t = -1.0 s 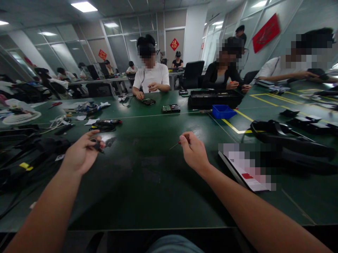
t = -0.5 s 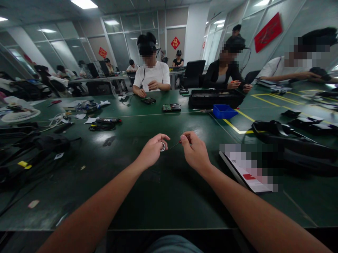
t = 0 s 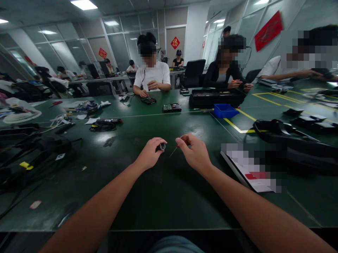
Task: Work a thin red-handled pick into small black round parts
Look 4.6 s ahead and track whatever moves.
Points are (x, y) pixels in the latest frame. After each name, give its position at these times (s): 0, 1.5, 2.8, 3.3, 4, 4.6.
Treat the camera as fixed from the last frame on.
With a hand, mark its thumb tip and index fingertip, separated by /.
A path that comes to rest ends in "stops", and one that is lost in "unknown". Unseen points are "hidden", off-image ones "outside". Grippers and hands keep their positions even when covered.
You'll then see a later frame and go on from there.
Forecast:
thin red-handled pick: (176, 148) (175, 143) (179, 142) (182, 142) (184, 138) (184, 138)
small black round part: (161, 147) (162, 146) (165, 149) (168, 150) (164, 144) (168, 148)
small metal insert: hidden hidden (168, 149) (172, 150) (177, 154) hidden
left hand: (163, 150)/(167, 144) (165, 150)/(168, 141) (168, 152)/(171, 143) (170, 154)/(173, 146) (174, 145)/(172, 146) (174, 151)/(175, 151)
right hand: (177, 139)/(179, 144) (178, 142)/(176, 141) (185, 135)/(182, 138) (183, 136)/(182, 139) (189, 133)/(187, 135) (189, 132)/(186, 135)

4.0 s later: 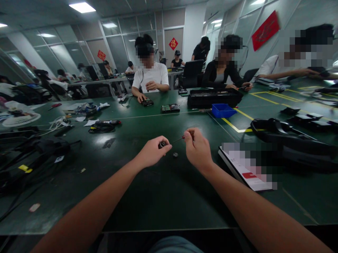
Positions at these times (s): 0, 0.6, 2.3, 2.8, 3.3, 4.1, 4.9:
thin red-handled pick: (182, 138) (182, 138) (179, 141) (179, 141) (179, 141) (178, 141) (177, 146)
small black round part: hidden hidden hidden hidden (25, 178) (126, 141) (164, 150)
right hand: (186, 133)/(184, 135) (186, 133)/(184, 135) (183, 135)/(181, 138) (182, 135)/(181, 138) (182, 135)/(181, 137) (182, 135)/(180, 138) (179, 136)/(179, 141)

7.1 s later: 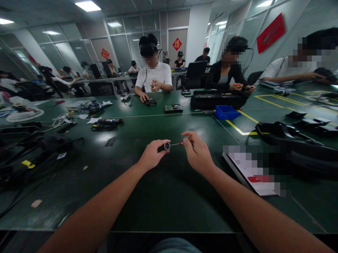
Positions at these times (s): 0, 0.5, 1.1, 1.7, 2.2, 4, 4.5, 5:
thin red-handled pick: (180, 143) (183, 143) (181, 143) (184, 142) (187, 138) (182, 141) stops
small black round part: (165, 146) (166, 146) (166, 149) (159, 138) (170, 149) hidden hidden hidden
small metal insert: hidden hidden (169, 149) (178, 151) (178, 151) hidden hidden hidden
left hand: (168, 150)/(171, 141) (168, 149)/(172, 142) (168, 152)/(172, 144) (164, 140)/(163, 134) (175, 150)/(179, 149) unknown
right hand: (184, 139)/(181, 137) (192, 133)/(188, 138) (189, 134)/(185, 138) (190, 133)/(188, 138) (197, 133)/(192, 134) (189, 135)/(186, 137) stops

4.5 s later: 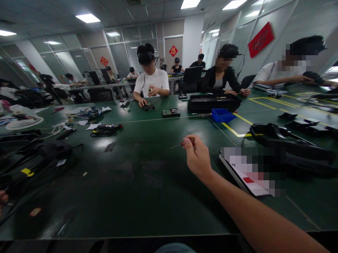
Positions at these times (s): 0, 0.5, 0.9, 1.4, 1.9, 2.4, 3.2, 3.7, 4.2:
small black round part: hidden hidden (102, 152) (154, 142) (164, 151) stops

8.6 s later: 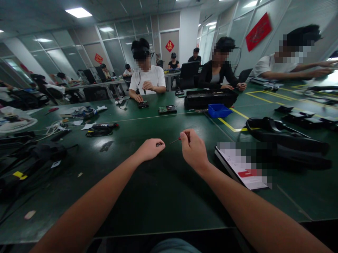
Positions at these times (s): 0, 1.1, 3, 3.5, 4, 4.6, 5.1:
thin red-handled pick: (178, 139) (176, 142) (175, 142) (175, 143) (175, 143) (174, 146) (178, 144)
small black round part: hidden hidden hidden hidden (43, 170) (147, 140) (165, 150)
right hand: (182, 133)/(180, 137) (179, 135)/(177, 139) (178, 136)/(178, 139) (178, 136)/(177, 140) (177, 136)/(176, 140) (173, 138)/(175, 143) (181, 134)/(180, 139)

